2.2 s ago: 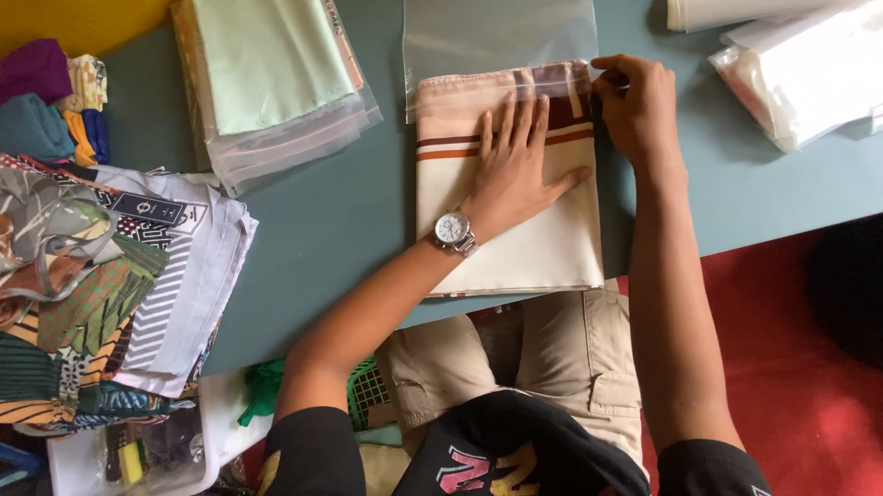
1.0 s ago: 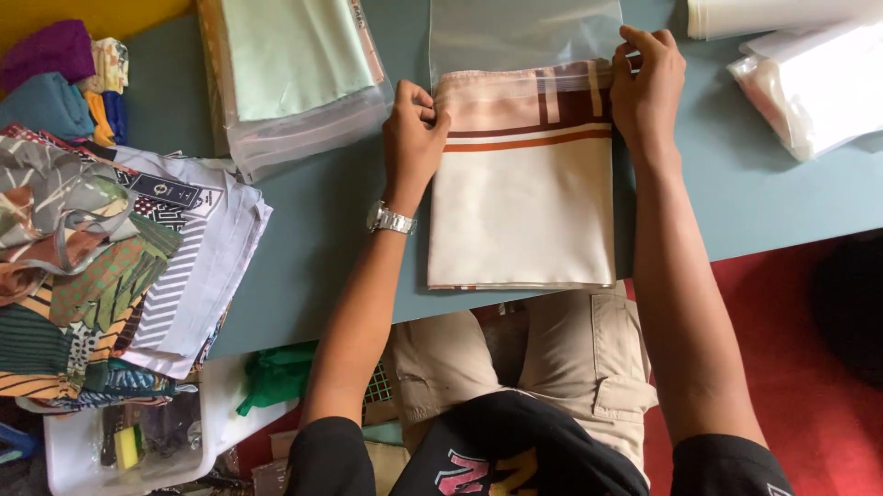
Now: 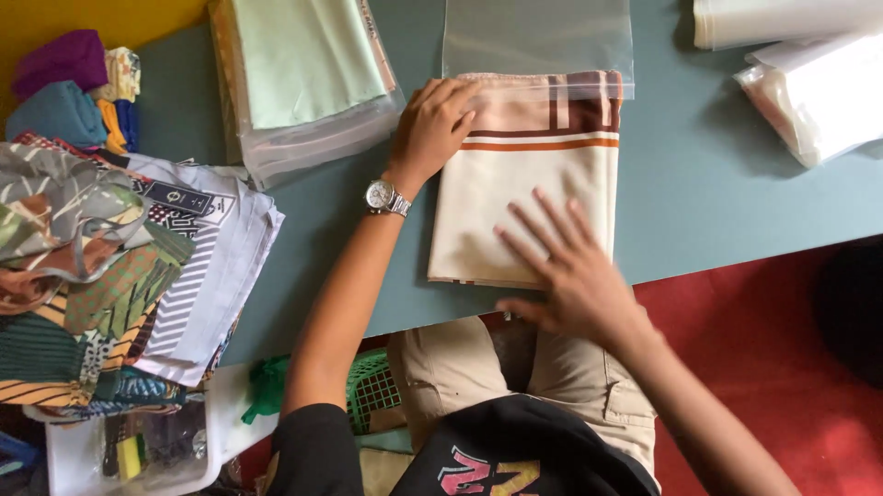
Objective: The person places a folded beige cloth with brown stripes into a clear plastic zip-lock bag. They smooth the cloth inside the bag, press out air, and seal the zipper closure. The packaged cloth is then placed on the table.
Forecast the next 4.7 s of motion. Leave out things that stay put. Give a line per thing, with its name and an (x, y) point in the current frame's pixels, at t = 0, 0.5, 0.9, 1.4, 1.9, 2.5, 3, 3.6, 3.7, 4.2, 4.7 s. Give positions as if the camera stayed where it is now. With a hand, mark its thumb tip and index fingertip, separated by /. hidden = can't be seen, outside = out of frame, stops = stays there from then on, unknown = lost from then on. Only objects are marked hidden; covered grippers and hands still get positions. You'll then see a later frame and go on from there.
folded beige cloth with brown stripes: (530, 176) (527, 173) (524, 165) (526, 172) (530, 166) (535, 156) (537, 152) (545, 143) (544, 139) (537, 140) (533, 134)
clear plastic zip-lock bag: (537, 41) (529, 46) (504, 46) (497, 46) (503, 44) (510, 44) (514, 47) (516, 42) (515, 40) (515, 55) (508, 53)
left hand: (464, 113)/(481, 85) (466, 112)/(475, 94) (459, 126)/(469, 108) (566, 98)/(572, 74) (562, 79)/(568, 100) (578, 78)/(571, 101) (573, 77)/(569, 102) (462, 132)/(492, 102) (443, 146)/(466, 114) (447, 130)/(453, 118) (443, 134)/(454, 132)
right hand: (500, 302)/(499, 222) (496, 279)/(493, 220) (503, 272)/(499, 208) (589, 114)/(613, 138) (600, 101)/(607, 114) (603, 99)/(608, 115) (609, 101)/(638, 118) (608, 136)/(633, 92) (579, 192)/(590, 131) (480, 263)/(464, 222) (475, 244)/(455, 207)

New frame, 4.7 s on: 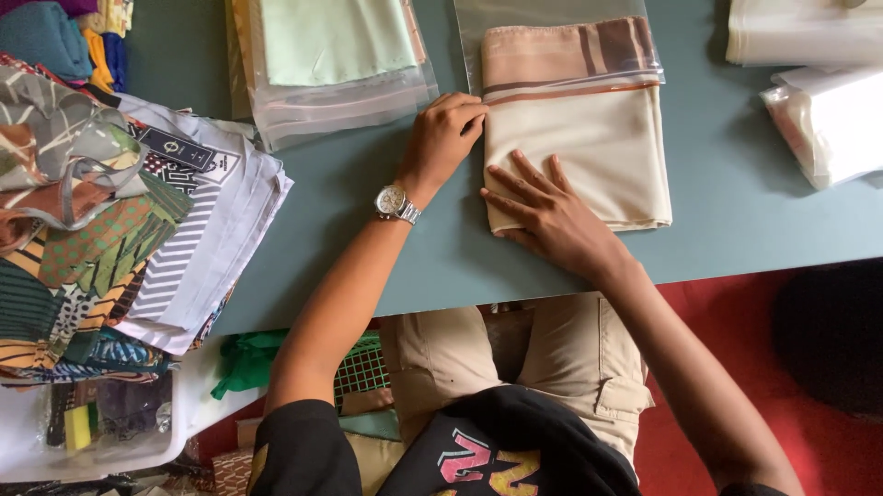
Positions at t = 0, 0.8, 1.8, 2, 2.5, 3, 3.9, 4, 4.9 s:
folded beige cloth with brown stripes: (575, 125) (575, 125) (570, 119) (571, 117) (578, 111) (576, 104) (572, 102) stops
clear plastic zip-lock bag: (556, 39) (551, 23) (554, 26) (556, 29) (553, 30) (554, 26) (543, 24) (539, 19) (557, 27)
left hand: (475, 115)/(486, 114) (613, 91)/(620, 72) (607, 73)/(611, 96) (612, 80)/(614, 91) (482, 128)/(492, 104) (480, 110)/(485, 115) (604, 81)/(613, 67) (613, 80)/(636, 52) (618, 72)/(612, 103)
right hand: (500, 231)/(483, 192) (648, 104)/(660, 118) (647, 94)/(688, 110) (653, 94)/(679, 104) (516, 236)/(508, 194) (506, 218)/(495, 182) (646, 96)/(669, 122) (642, 96)/(658, 117) (661, 95)/(675, 115)

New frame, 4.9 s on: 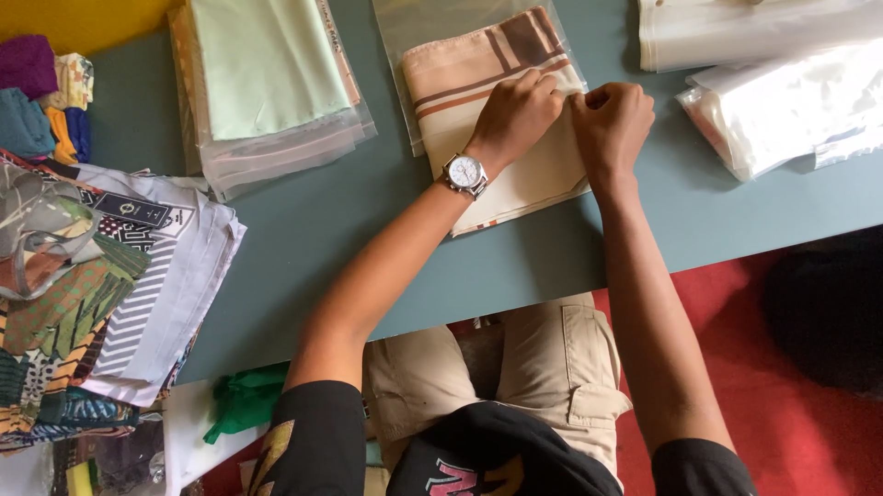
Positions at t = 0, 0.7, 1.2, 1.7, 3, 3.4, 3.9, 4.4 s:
folded beige cloth with brown stripes: (499, 120) (501, 115) (498, 115) (489, 101) (496, 103) stops
left hand: (539, 89)/(537, 119) (423, 147)/(428, 127) (419, 143)/(416, 161) (419, 146)/(418, 160) (538, 87)/(543, 111) (544, 95)/(547, 120) (413, 161)/(422, 132) (422, 144)/(425, 135)
right hand: (586, 105)/(600, 122) (455, 244)/(445, 204) (448, 225)/(438, 191) (444, 205)/(433, 174) (579, 104)/(589, 119) (594, 110)/(608, 121) (461, 215)/(443, 183) (446, 210)/(434, 182)

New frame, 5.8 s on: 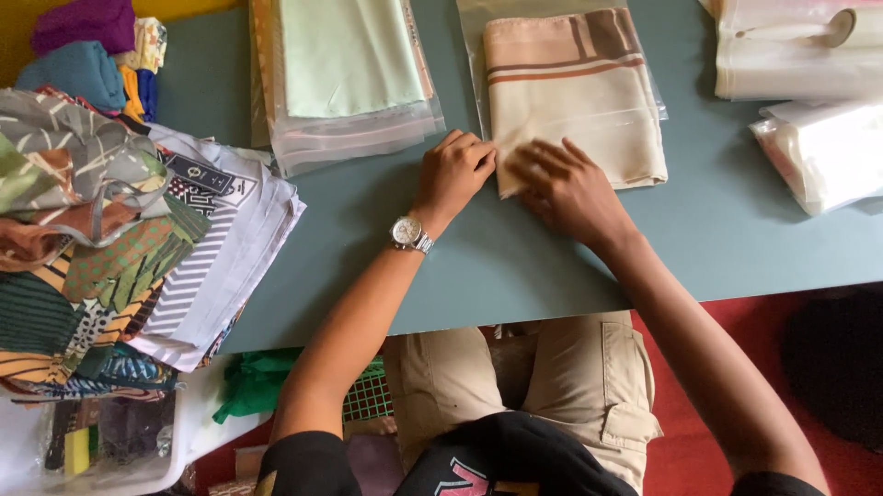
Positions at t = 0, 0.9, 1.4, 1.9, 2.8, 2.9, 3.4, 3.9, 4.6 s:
clear plastic zip-lock bag: (561, 58) (561, 54) (571, 56) (581, 56) (572, 59) (570, 60) (562, 64) (560, 64) (557, 70)
left hand: (493, 150)/(492, 152) (623, 127)/(621, 130) (629, 123)/(625, 140) (537, 145)/(546, 130) (496, 156)/(496, 156) (497, 156)/(497, 158) (510, 163)/(504, 161) (630, 136)/(629, 137) (625, 135)/(625, 141)
right hand: (522, 190)/(514, 163) (653, 136)/(661, 143) (662, 131)/(665, 136) (597, 182)/(609, 147) (522, 176)/(513, 160) (526, 169)/(519, 154) (661, 137)/(675, 144) (656, 145)/(665, 153) (659, 135)/(669, 141)

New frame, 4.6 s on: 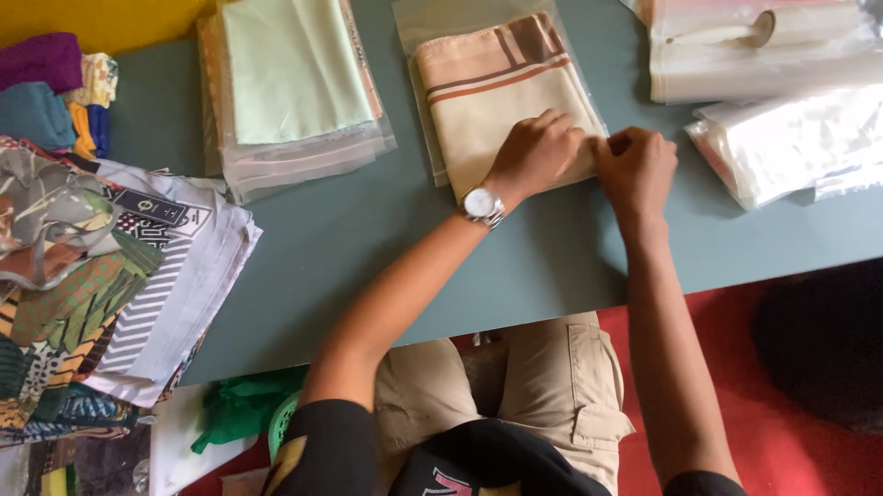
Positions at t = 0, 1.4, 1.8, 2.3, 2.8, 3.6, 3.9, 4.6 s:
folded beige cloth with brown stripes: (506, 109) (510, 98) (508, 101) (507, 95) (493, 101) (488, 105) (511, 103) (528, 76)
clear plastic zip-lock bag: (497, 80) (502, 75) (490, 79) (489, 79) (482, 82) (478, 88) (498, 83) (528, 80)
left hand: (565, 140)/(565, 146) (443, 163)/(439, 177) (438, 162)/(434, 184) (442, 168)/(437, 194) (443, 176)/(441, 185) (438, 176)/(448, 140) (437, 136)/(439, 104) (432, 89)/(429, 58)
right hand: (600, 138)/(611, 143) (466, 190)/(468, 177) (471, 203)/(467, 154) (463, 180)/(456, 143) (532, 192)/(520, 167) (601, 143)/(566, 126) (593, 124)/(585, 81) (619, 70)/(632, 33)

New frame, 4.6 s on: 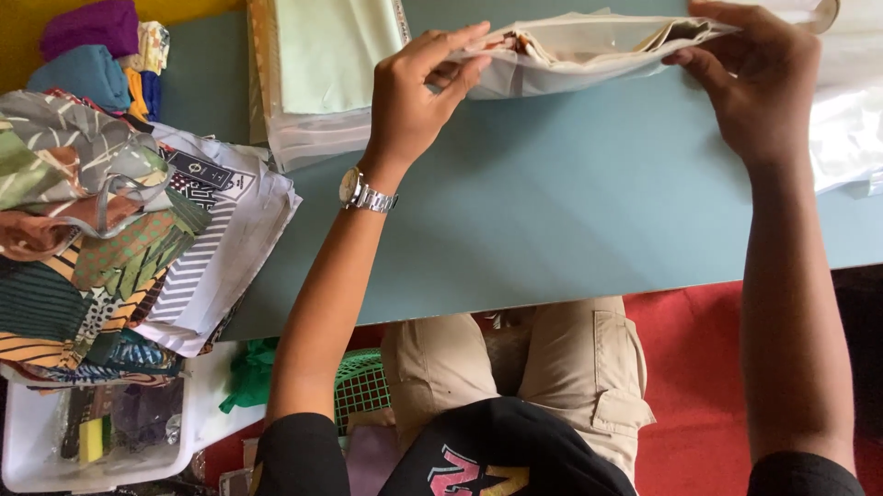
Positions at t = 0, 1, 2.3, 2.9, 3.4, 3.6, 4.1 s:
folded beige cloth with brown stripes: (579, 52) (543, 135) (544, 156) (552, 156) (510, 176) stops
clear plastic zip-lock bag: (579, 56) (547, 147) (535, 168) (547, 163) (512, 187) stops
left hand: (484, 62)/(485, 30) (479, 228)/(478, 203) (532, 315)/(541, 278) (566, 266)/(564, 259) (571, 288)/(569, 279) (516, 299)/(523, 291) (514, 293)/(510, 294)
right hand: (673, 49)/(689, 11) (646, 205)/(638, 190) (630, 119)/(641, 82) (637, 243)/(628, 240) (586, 270)/(609, 265) (591, 283)/(605, 275) (526, 325)/(522, 312)

